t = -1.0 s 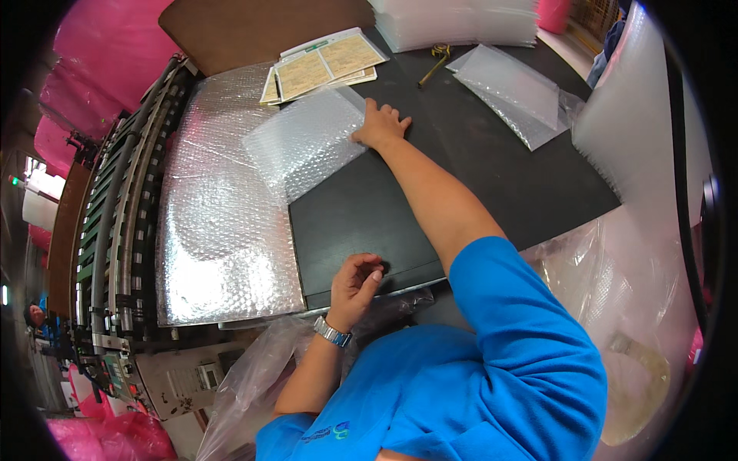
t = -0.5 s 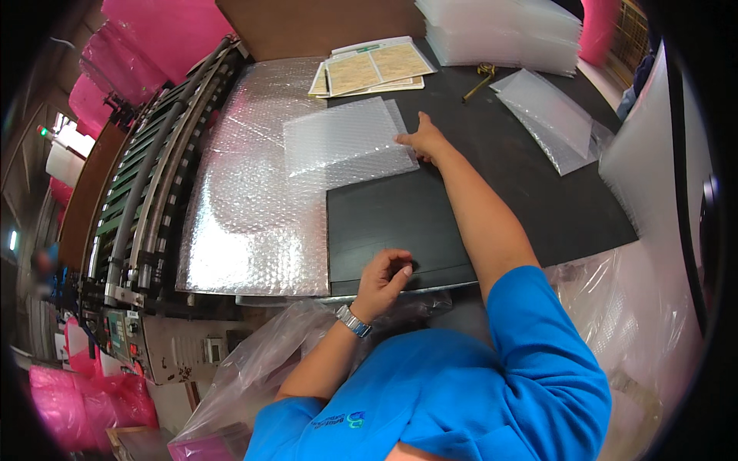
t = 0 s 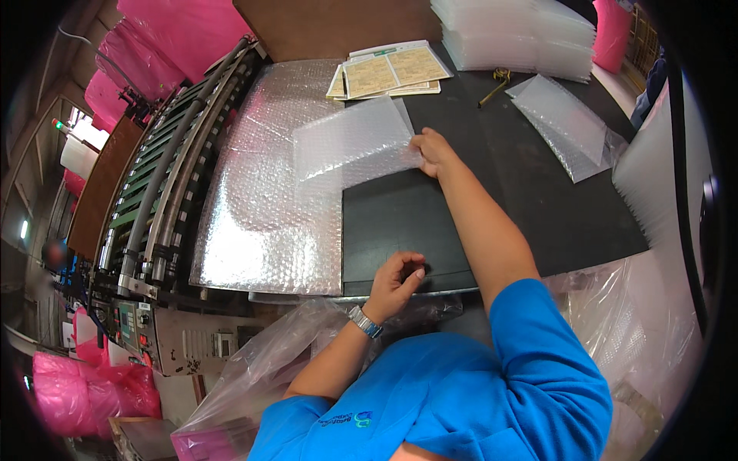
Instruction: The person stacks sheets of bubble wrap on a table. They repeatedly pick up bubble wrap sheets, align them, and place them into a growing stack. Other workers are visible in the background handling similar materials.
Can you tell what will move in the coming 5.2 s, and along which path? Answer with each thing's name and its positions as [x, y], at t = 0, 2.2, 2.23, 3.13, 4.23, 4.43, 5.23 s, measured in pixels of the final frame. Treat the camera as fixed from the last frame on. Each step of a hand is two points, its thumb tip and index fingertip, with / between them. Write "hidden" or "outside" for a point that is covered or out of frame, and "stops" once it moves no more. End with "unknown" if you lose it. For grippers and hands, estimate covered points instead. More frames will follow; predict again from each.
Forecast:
stack of clear bubble wrap sheets: [353, 144] [350, 142] [351, 142] [350, 143] [356, 152] [379, 165] [410, 164]
left hand: [420, 274]/[420, 259] [419, 276]/[419, 262] [419, 276]/[419, 262] [417, 277]/[419, 262] [334, 179]/[316, 161] [365, 195]/[343, 169] [366, 210]/[332, 179]
right hand: [407, 145]/[415, 129] [415, 140]/[417, 132] [415, 140]/[417, 132] [411, 141]/[418, 134] [411, 150]/[406, 133] [416, 148]/[422, 133] [472, 180]/[474, 144]

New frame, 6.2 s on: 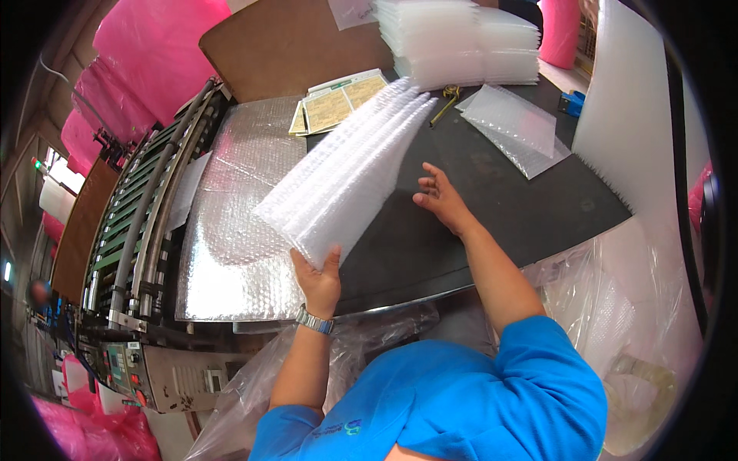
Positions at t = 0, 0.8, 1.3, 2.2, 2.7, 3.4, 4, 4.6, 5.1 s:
stack of clear bubble wrap sheets: [343, 173] [319, 175] [328, 183] [325, 187] [397, 228] [633, 238] hidden hidden hidden
stack of clear bubble wrap sheets: hidden [390, 159] [390, 159] [390, 159] [390, 159] [390, 159] [390, 159] [341, 173] [338, 174]
single clear bubble wrap sheet: hidden hidden hidden hidden hidden [390, 236] [301, 362] hidden hidden
left hand: [338, 247]/[310, 234] [319, 248]/[293, 240] [321, 253]/[288, 244] [331, 256]/[301, 235] [339, 264]/[339, 246] [314, 278]/[316, 256] [302, 382]/[311, 369] [323, 415]/[328, 411] [357, 402]/[359, 391]
right hand: [413, 196]/[424, 166] [414, 200]/[418, 180] [413, 201]/[416, 181] [417, 200]/[417, 178] [453, 242]/[453, 217] [632, 287]/[633, 279] [576, 220]/[585, 205] [384, 161]/[402, 140] [393, 165]/[403, 146]

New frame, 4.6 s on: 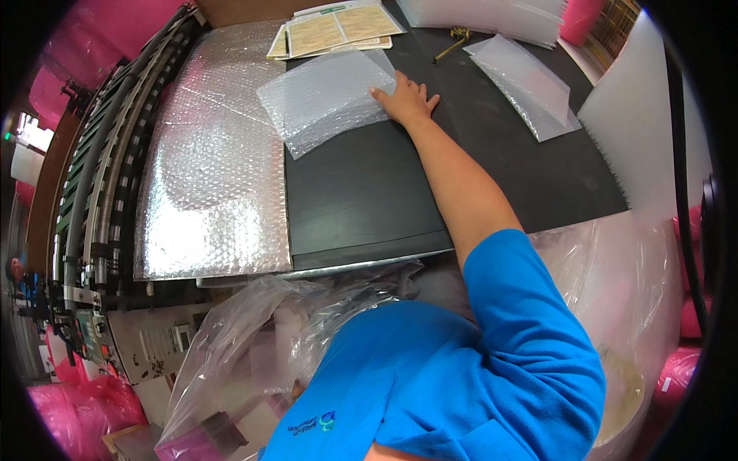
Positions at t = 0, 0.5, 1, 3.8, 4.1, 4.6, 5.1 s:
stack of clear bubble wrap sheets: [327, 99] [325, 99] [330, 101] [315, 97] [315, 97] [316, 97] [309, 98]
left hand: [295, 369]/[300, 364] [331, 359]/[333, 346] [282, 248]/[278, 232] [296, 228]/[294, 221] stops
right hand: [375, 93]/[398, 73] [386, 99]/[399, 79] [381, 104]/[382, 88] stops

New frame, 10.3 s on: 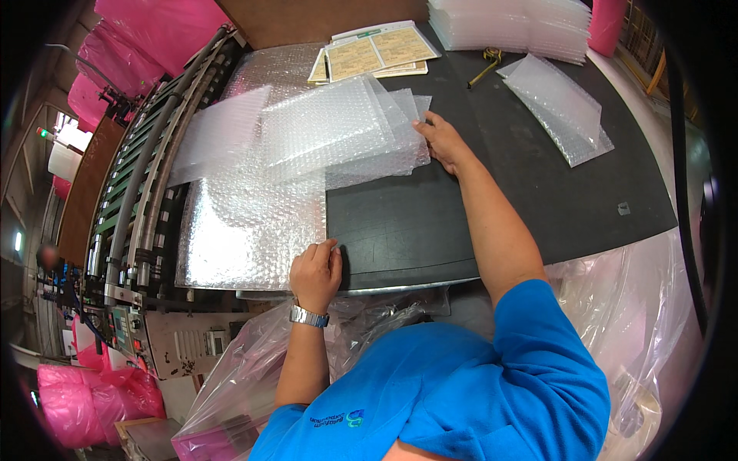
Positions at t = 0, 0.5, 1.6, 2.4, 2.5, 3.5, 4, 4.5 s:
stack of clear bubble wrap sheets: [341, 131] [342, 133] [402, 146] [335, 180] [331, 174] [253, 156] [244, 159] [307, 173]
left hand: [335, 250]/[334, 244] [305, 167]/[284, 144] [347, 204]/[324, 166] [341, 231]/[282, 183] [332, 229]/[283, 188] [277, 239]/[238, 238] [270, 241]/[231, 237] [306, 254]/[283, 229]
right hand: [414, 123]/[422, 117] [409, 106]/[408, 120] [479, 178]/[483, 111] [418, 181]/[395, 75] [412, 174]/[400, 52] [419, 170]/[421, 142] [418, 171]/[419, 146] [426, 175]/[409, 139]

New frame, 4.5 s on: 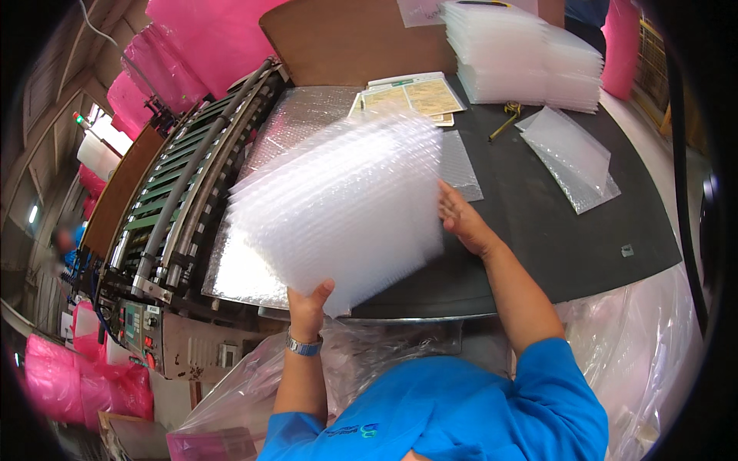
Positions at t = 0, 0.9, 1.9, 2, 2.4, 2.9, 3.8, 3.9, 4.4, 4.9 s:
stack of clear bubble wrap sheets: [340, 210] [300, 164] [313, 136] [316, 139] [392, 229] [446, 182] [682, 295] [651, 358] hidden hidden
left hand: [332, 281]/[313, 257] [274, 217]/[297, 203] [300, 192]/[319, 179] [300, 198]/[321, 185] [340, 263]/[325, 246] [271, 291]/[288, 267] [343, 372]/[344, 367] [349, 370]/[350, 364] [354, 379]/[355, 372] [379, 373]/[379, 364]
right hand: [444, 220]/[431, 187] [458, 192]/[432, 189] [463, 193]/[434, 187] [465, 191]/[434, 186] [470, 193]/[431, 192] [504, 193]/[501, 166] [669, 338]/[668, 330] [643, 390]/[641, 386] [651, 307]/[655, 305] outside

